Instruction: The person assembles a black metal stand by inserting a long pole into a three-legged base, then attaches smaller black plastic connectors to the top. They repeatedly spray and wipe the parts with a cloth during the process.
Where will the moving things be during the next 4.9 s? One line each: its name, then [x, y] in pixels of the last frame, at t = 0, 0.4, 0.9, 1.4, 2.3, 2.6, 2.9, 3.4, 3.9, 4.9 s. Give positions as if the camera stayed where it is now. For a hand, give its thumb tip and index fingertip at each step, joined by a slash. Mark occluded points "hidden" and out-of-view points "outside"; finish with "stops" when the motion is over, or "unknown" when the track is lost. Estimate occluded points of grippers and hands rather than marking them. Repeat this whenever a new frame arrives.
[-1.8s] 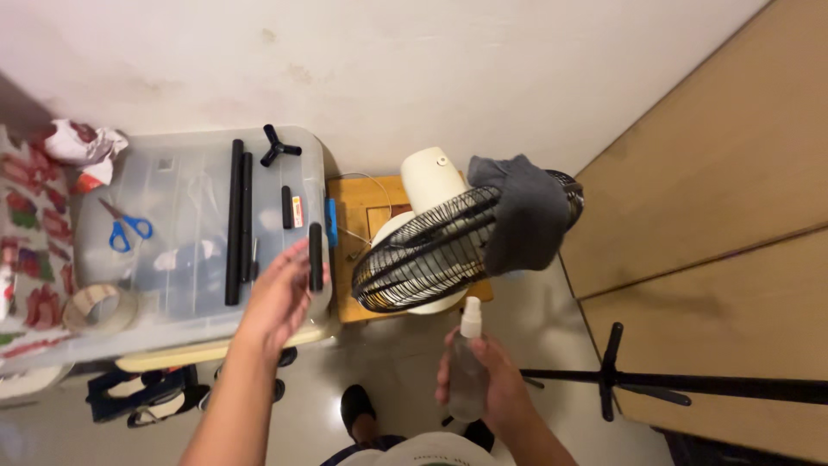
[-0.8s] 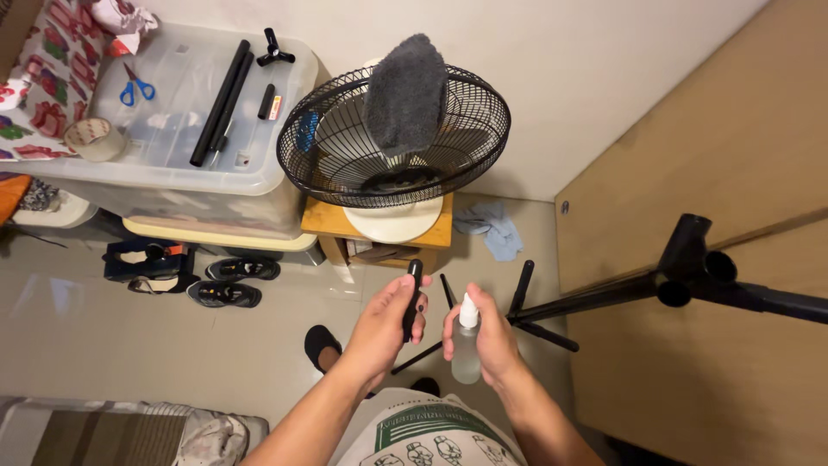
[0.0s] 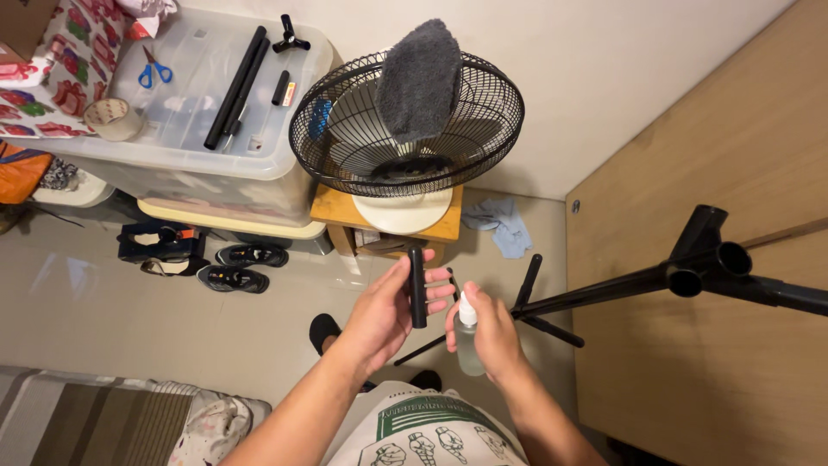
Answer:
short black rod with rounded end: [418, 287] [406, 281] [399, 283] [398, 289] [360, 261] [283, 235] [229, 214] [215, 192] [232, 173] [395, 154]
small clear spray bottle: [470, 337] [464, 347] [456, 358] [453, 346] [417, 294] [351, 218] [288, 127] [300, 117] [259, 104] [259, 104]
dark gray cloth: [419, 82] [419, 82] [419, 82] [419, 82] [419, 82] [419, 82] [419, 82] [419, 82] [419, 82] [391, 227]
left hand: [402, 261]/[431, 255] [395, 257]/[419, 251] [385, 255]/[408, 249] [382, 258]/[416, 253] [344, 231]/[382, 226] [262, 204]/[300, 203] [206, 185]/[244, 182] [192, 166]/[231, 164] [215, 143]/[253, 145] [380, 152]/[422, 153]
right hand: [474, 286]/[452, 326] [460, 297]/[444, 342] [447, 308]/[436, 354] [457, 292]/[434, 334] [427, 250]/[404, 274] [342, 195]/[341, 209] [269, 117]/[278, 125] [285, 109]/[291, 111] [276, 58]/[291, 47] [414, 212]/[409, 195]

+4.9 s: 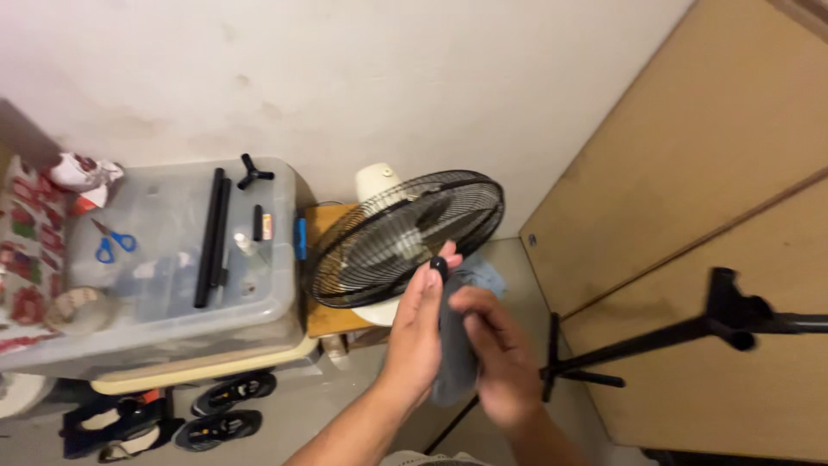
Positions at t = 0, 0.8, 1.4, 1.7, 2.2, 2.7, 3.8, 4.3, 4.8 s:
short black rod with rounded end: [439, 271] [577, 363] [567, 360] hidden hidden hidden hidden [519, 331] [625, 338]
dark gray cloth: [455, 339] [567, 422] [561, 418] [560, 421] [568, 413] [571, 438] [534, 395] [508, 351] [456, 135]
left hand: [429, 275]/[459, 260] [537, 416]/[535, 441] [562, 449]/[548, 435] [543, 434]/[535, 415] [581, 450]/[543, 394] [593, 460]/[573, 457] [545, 435]/[518, 424] [519, 374]/[485, 370] [461, 135]/[436, 137]
right hand: [471, 317]/[457, 301] [592, 361]/[560, 363] [569, 364]/[548, 356] [580, 353]/[560, 361] [579, 350]/[561, 369] [594, 365]/[571, 365] [555, 379]/[546, 347] [531, 327]/[518, 319] [651, 358]/[664, 341]

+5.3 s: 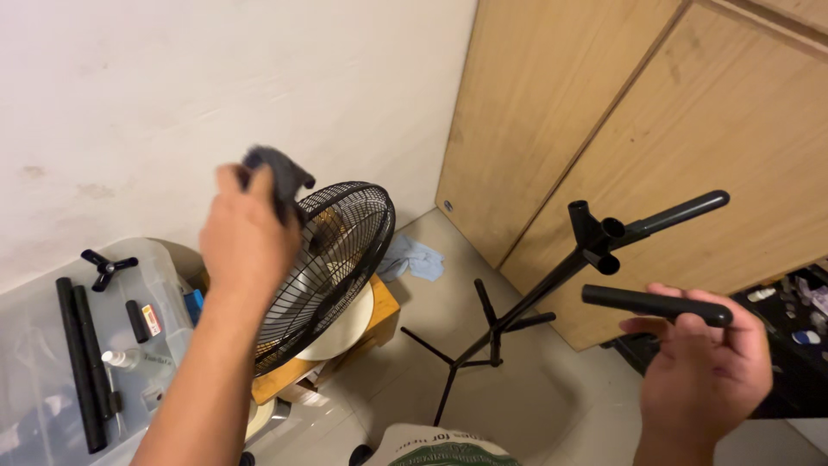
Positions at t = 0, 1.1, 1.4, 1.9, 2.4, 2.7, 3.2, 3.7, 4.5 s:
short black rod with rounded end: [656, 304] [624, 291] [593, 285] [604, 306] [578, 274] [554, 253] [540, 239] [536, 232] [536, 240]
dark gray cloth: [278, 181] [293, 242] stops
black three-legged metal stand: [537, 295] [537, 295] [558, 254] [571, 292] [542, 286] [527, 286] stops
left hand: [292, 213]/[269, 183] [578, 326]/[573, 259] [604, 288]/[598, 245] [631, 311]/[595, 277] [603, 283]/[576, 263] [590, 262]/[549, 250] [577, 245]/[527, 260] [572, 246]/[514, 241] [566, 251]/[499, 275]
right hand: [692, 312]/[694, 302] [606, 304]/[638, 278] [604, 319]/[622, 275] [607, 273]/[559, 202] [541, 237]/[531, 224] [542, 232]/[538, 216] [543, 233]/[533, 217] [537, 228]/[527, 211] [547, 237]/[532, 223]

